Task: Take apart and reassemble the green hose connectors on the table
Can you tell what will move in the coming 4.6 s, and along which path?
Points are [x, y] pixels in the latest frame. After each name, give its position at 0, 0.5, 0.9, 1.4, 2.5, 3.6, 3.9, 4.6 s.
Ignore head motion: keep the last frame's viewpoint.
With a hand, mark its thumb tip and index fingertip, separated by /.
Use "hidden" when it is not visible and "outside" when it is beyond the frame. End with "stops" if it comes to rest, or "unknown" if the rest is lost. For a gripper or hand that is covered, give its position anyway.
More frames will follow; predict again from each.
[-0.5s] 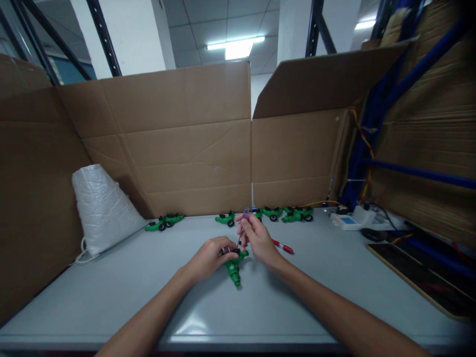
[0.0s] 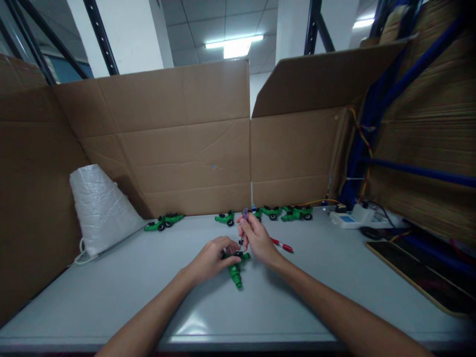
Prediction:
purple-handled screwdriver: [245, 220] [239, 226] [238, 227] [234, 232] [235, 229] [231, 232] [231, 229] [251, 214]
black plastic valve lever: [231, 254] [229, 253] [227, 254] [226, 254] [225, 252] [225, 252] [224, 253] [231, 242]
left hand: [240, 261]/[239, 255] [240, 259]/[237, 259] [241, 259]/[236, 261] [240, 259]/[236, 261] [239, 258]/[234, 259] [239, 257]/[235, 257] [238, 258]/[235, 257] [235, 247]/[234, 243]
right hand: [241, 220]/[237, 224] [235, 227]/[234, 233] [234, 229]/[234, 235] [229, 236]/[233, 239] [229, 237]/[234, 230] [230, 243]/[233, 244] [231, 239]/[229, 234] [244, 218]/[245, 218]

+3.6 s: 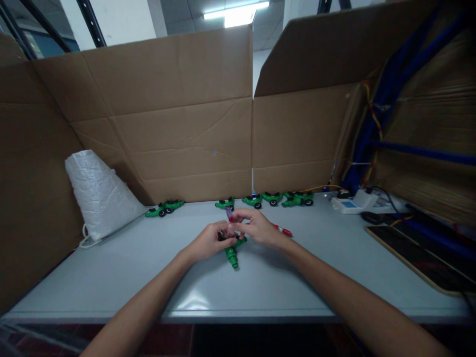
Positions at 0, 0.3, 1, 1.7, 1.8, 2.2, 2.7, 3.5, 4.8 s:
purple-handled screwdriver: [231, 217] [231, 214] [251, 199] [246, 207] [244, 211] [238, 217] [239, 219] [243, 205] [239, 213]
black plastic valve lever: [225, 236] [225, 237] [231, 227] [227, 224] [228, 225] [229, 224] [231, 225] [232, 228] [232, 229]
left hand: [239, 241]/[235, 241] [238, 241]/[235, 241] [235, 231]/[234, 227] [229, 230]/[228, 224] [230, 230]/[228, 224] [233, 229]/[232, 223] [233, 229]/[234, 222] [235, 233]/[236, 227] [236, 235]/[237, 231]
right hand: [230, 228]/[233, 229] [231, 223]/[229, 219] [244, 203]/[245, 203] [241, 211]/[242, 215] [237, 216]/[239, 220] [236, 224]/[237, 227] [237, 225]/[237, 228] [239, 209]/[239, 213] [235, 217]/[235, 221]

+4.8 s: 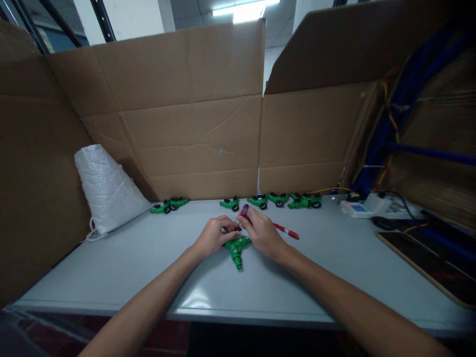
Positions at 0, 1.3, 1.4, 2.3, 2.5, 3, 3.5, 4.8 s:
black plastic valve lever: [237, 228] [234, 218] [232, 218] [235, 218] [235, 220] [233, 218] [234, 218] [229, 220]
left hand: [240, 234]/[241, 231] [235, 221]/[232, 221] [235, 220]/[230, 220] [236, 221]/[236, 217] [237, 221]/[238, 221] [236, 219]/[237, 221] [236, 221]/[236, 220] [232, 223]/[232, 219]
right hand: [240, 217]/[240, 221] [242, 218]/[244, 218] [239, 222]/[242, 223] [237, 222]/[241, 226] [236, 222]/[240, 226] [236, 220]/[239, 224] [236, 216]/[236, 224] [248, 226]/[246, 227]

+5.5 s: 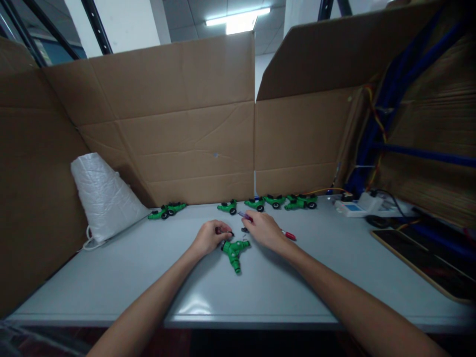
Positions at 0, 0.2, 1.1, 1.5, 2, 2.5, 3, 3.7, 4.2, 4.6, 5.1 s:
green hose connector: [234, 252] [234, 252] [235, 255] [233, 253] [226, 230] [224, 228] [222, 226] [220, 223] [218, 221] [219, 222] [212, 219]
left hand: [233, 236]/[231, 233] [233, 235]/[232, 233] [244, 251]/[243, 247] [243, 245]/[241, 244] [233, 224]/[233, 220] [233, 227]/[231, 222] [229, 221]/[229, 218] [225, 213]/[221, 217] [232, 221]/[219, 215] [228, 218]/[226, 218] [226, 215]/[215, 211]
right hand: [245, 220]/[245, 224] [244, 220]/[245, 224] [243, 216]/[245, 220] [241, 217]/[241, 225] [237, 218]/[237, 217] [239, 218]/[242, 223] [242, 220]/[243, 224] [234, 222]/[236, 221] [236, 221]/[239, 222] [236, 220]/[239, 223] [240, 220]/[241, 224]

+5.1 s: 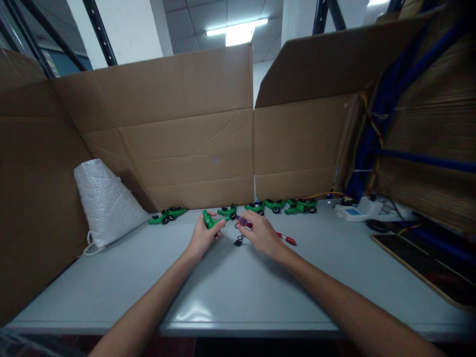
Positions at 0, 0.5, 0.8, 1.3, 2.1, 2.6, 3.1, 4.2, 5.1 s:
green hose connector: [212, 224] [211, 222] [218, 226] [225, 228] [221, 221] [217, 226] [220, 228] [223, 228] [219, 224]
purple-handled screwdriver: [245, 222] [246, 225] [244, 221] [245, 215] [249, 216] [264, 257] stops
left hand: [226, 220]/[216, 216] [220, 215]/[214, 214] [221, 216]/[219, 217] [219, 215]/[224, 220] [229, 222]/[220, 220] [228, 223]/[220, 215] [231, 225]/[227, 222] [230, 223]/[228, 230] [226, 220]/[224, 224]
right hand: [240, 225]/[241, 228] [243, 228]/[243, 233] [236, 223]/[238, 226] [239, 216]/[242, 225] [246, 210]/[243, 217] [252, 229]/[253, 226] [236, 224]/[237, 226] [234, 228]/[233, 222] [232, 231]/[234, 241]

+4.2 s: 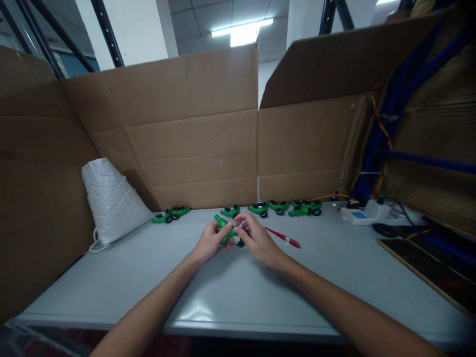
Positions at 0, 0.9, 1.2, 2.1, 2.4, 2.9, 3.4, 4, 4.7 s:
green hose connector: [225, 229] [222, 225] [222, 227] [218, 222] [215, 222] [216, 226] stops
red pen-like tool: [285, 238] [285, 238] [285, 238] [273, 230] [270, 229] [246, 218] [240, 229] stops
left hand: [233, 224]/[230, 231] [229, 221]/[227, 225] [231, 223]/[227, 229] [226, 218]/[224, 222] [225, 218]/[221, 221] [221, 215]/[222, 226] [221, 215]/[223, 223] [223, 216]/[225, 222] [226, 219]/[227, 221]
right hand: [236, 229]/[235, 223] [235, 232]/[237, 242] [235, 230]/[237, 230] [258, 225]/[260, 224] [276, 225]/[273, 223] [248, 219]/[247, 221] [238, 231]/[239, 235] [240, 228]/[241, 231] [241, 228]/[241, 230]

